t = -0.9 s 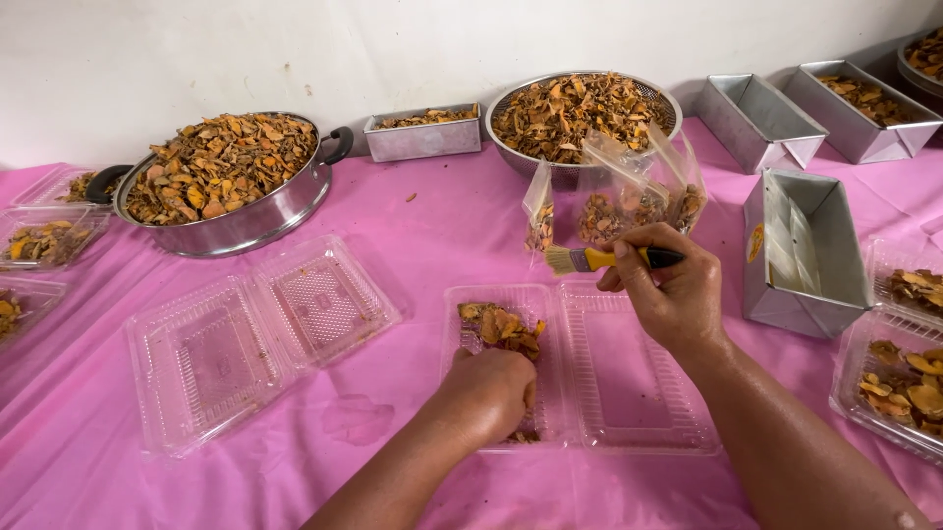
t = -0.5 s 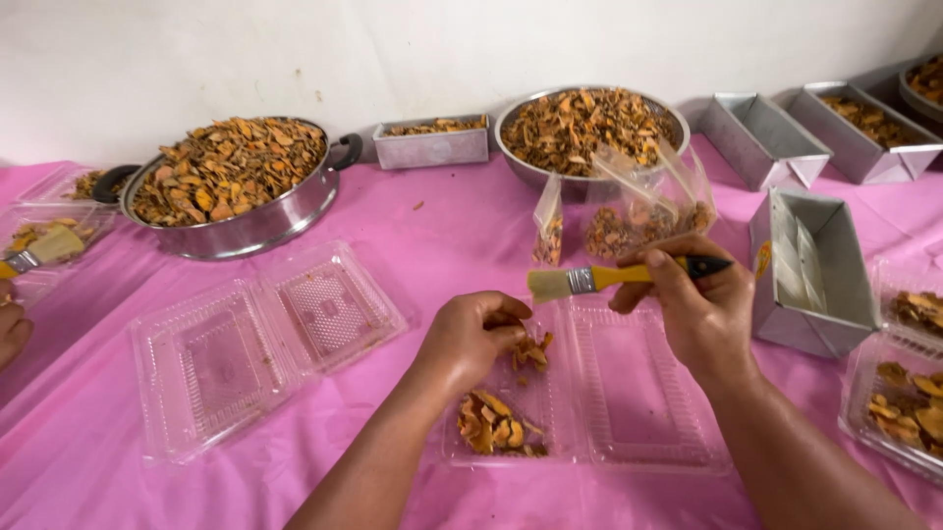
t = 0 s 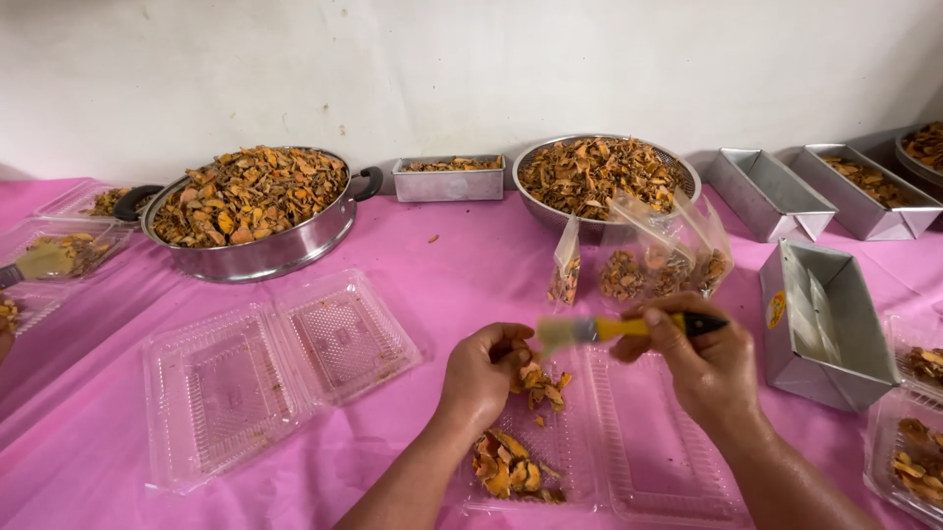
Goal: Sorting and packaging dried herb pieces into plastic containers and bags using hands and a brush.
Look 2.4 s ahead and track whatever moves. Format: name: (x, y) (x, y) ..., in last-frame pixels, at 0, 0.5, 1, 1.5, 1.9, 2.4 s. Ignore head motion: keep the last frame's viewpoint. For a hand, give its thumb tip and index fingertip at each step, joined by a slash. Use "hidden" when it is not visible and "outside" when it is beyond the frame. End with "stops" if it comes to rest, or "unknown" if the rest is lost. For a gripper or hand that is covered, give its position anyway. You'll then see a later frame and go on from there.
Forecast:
left hand: (527, 358)/(533, 336) (540, 407)/(553, 405) (505, 444)/(525, 462) (516, 370)/(526, 360) (512, 352)/(522, 350) (533, 354)/(541, 347)
right hand: (649, 315)/(637, 318) (657, 310)/(649, 309) (654, 311)/(645, 312) (657, 338)/(638, 335) (659, 324)/(642, 316) (663, 309)/(655, 310)

